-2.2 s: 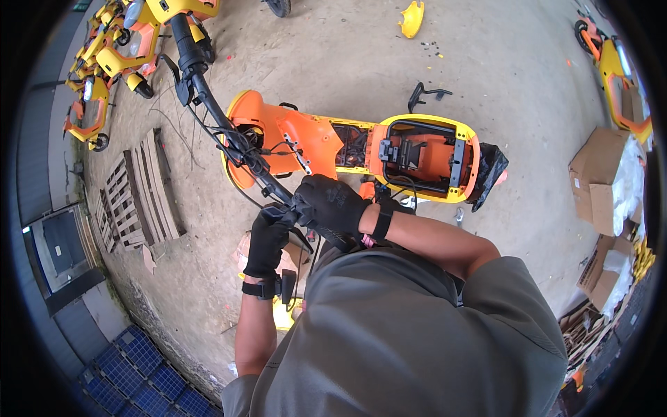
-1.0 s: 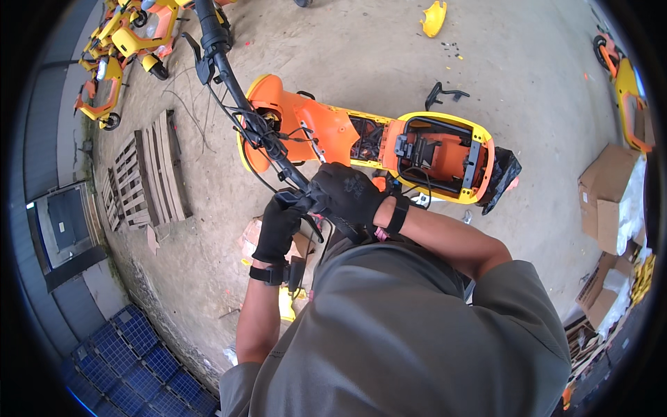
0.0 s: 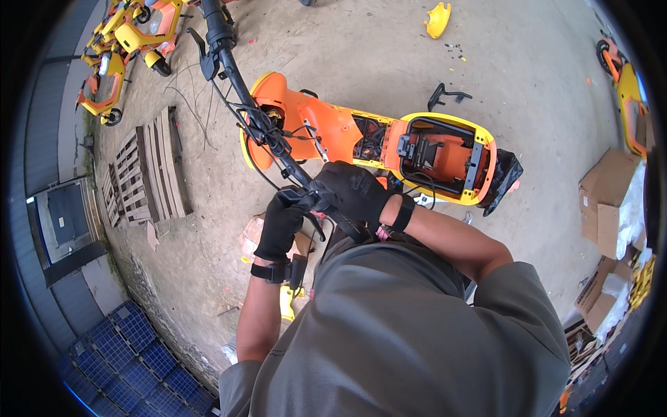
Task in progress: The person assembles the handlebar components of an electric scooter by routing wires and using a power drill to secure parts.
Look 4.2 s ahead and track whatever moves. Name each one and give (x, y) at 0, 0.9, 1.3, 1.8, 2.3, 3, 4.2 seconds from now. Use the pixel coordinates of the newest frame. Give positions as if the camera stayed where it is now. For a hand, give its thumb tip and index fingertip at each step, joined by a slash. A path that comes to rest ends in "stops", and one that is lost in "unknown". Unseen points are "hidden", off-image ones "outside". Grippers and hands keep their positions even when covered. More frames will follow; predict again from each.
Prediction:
right hand: (322, 198)/(321, 186) (324, 197)/(322, 185) (323, 195)/(321, 185) (323, 198)/(320, 185) (322, 197)/(320, 187) (332, 177)/(328, 165) (325, 227)/(319, 213)

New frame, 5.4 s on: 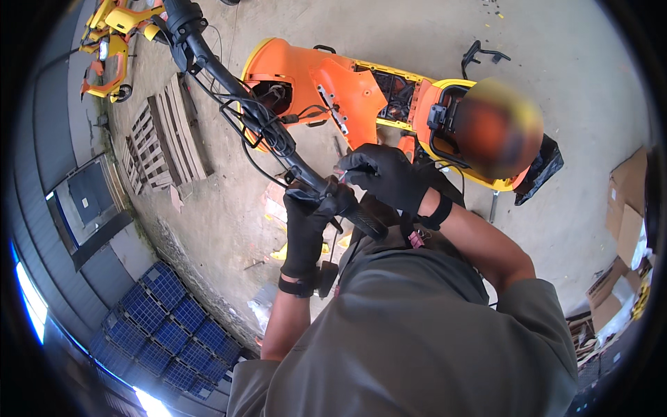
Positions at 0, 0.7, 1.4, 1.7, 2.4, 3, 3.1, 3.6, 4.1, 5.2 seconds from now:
left hand: (332, 200)/(313, 184) (332, 203)/(313, 194) (343, 208)/(314, 190) (344, 201)/(317, 179) (309, 184)/(322, 180) (316, 181)/(325, 172) (317, 180)/(327, 171) (321, 180)/(330, 175) (319, 180)/(327, 172) (314, 179)/(325, 175)
right hand: (350, 177)/(345, 165) (347, 188)/(346, 180) (344, 189)/(346, 180) (350, 184)/(350, 177) (357, 169)/(350, 166) (353, 163)/(355, 159) stops

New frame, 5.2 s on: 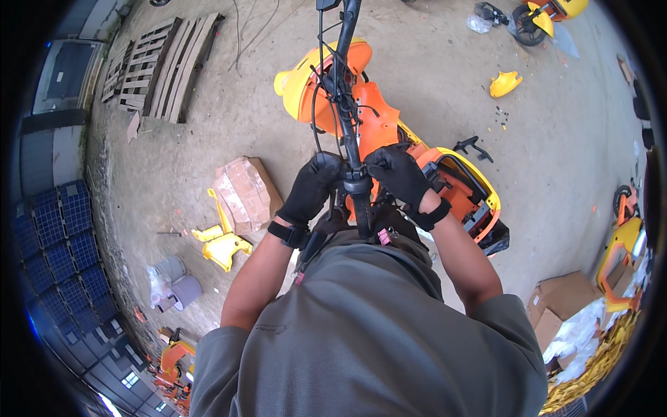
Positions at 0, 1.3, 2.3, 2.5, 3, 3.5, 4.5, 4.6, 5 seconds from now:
left hand: (334, 161)/(341, 164) (359, 157)/(353, 150) (350, 150)/(359, 152) (343, 170)/(347, 169) (296, 221)/(301, 225) (317, 231)/(317, 230) (309, 207)/(310, 205) (310, 208)/(311, 206) (309, 211)/(311, 213)
right hand: (370, 168)/(369, 165) (389, 155)/(388, 157) (393, 154)/(390, 152) (402, 151)/(398, 151) (442, 161)/(443, 159) (508, 198)/(507, 189) (316, 179)/(311, 162) (314, 178)/(312, 165) (308, 178)/(309, 181)

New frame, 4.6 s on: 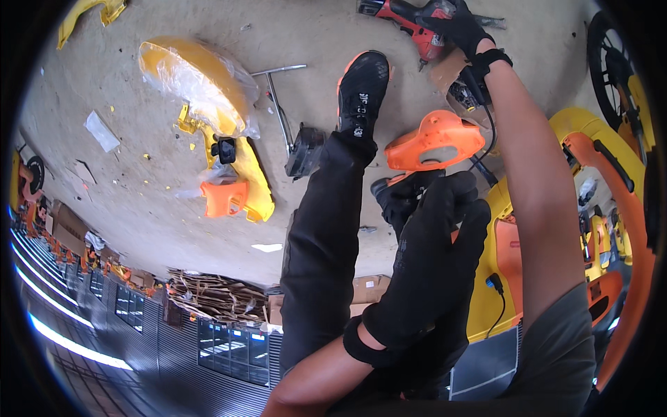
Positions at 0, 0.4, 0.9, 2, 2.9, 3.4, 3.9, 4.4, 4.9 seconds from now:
red cordless drill: (417, 28) (452, 47) (487, 214) hidden hidden hidden hidden (471, 206) (466, 205)
metal driver bit: hidden (360, 46) (454, 170) hidden hidden hidden hidden hidden hidden
left hand: (477, 213)/(473, 197) (455, 194)/(421, 158) (465, 196)/(469, 167) (452, 215)/(450, 192) (468, 233)/(461, 227) (466, 229)/(463, 223) (470, 226)/(468, 223) stops
right hand: (423, 14)/outside (482, 53)/(459, 44) (477, 210)/(438, 188) (473, 205)/(478, 195) (476, 113)/(471, 115) (461, 104)/(454, 104) (475, 102)/(469, 106) (465, 88)/(466, 84) (460, 87)/(461, 83)

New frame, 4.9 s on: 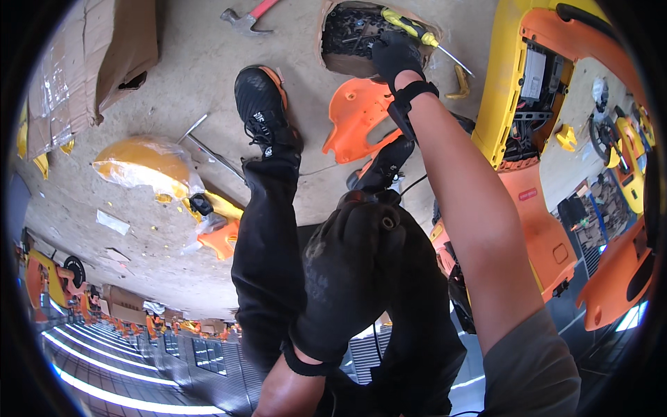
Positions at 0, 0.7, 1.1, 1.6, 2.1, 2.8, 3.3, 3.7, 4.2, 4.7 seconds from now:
red cordless drill: (359, 199) (358, 198) (359, 197) (352, 197) (350, 198) (342, 201) (345, 200) (345, 198) (348, 198) (386, 354)
left hand: (388, 228)/(382, 220) (400, 231)/(391, 217) (398, 232)/(389, 218) (402, 228)/(399, 218) (402, 230)/(398, 217) (406, 232)/(399, 217) (411, 232)/(405, 216) (414, 232)/(406, 213) (422, 235)/(413, 212) (385, 364)/(386, 343)
right hand: (375, 40)/(379, 35) (383, 48)/(380, 48) (385, 46)/(384, 49) (416, 54)/(411, 51) (399, 42)/(398, 38) (388, 49)/(389, 54) (385, 55)/(388, 57) (389, 57)/(390, 59) (390, 59)/(391, 58) (366, 75)/(344, 38)

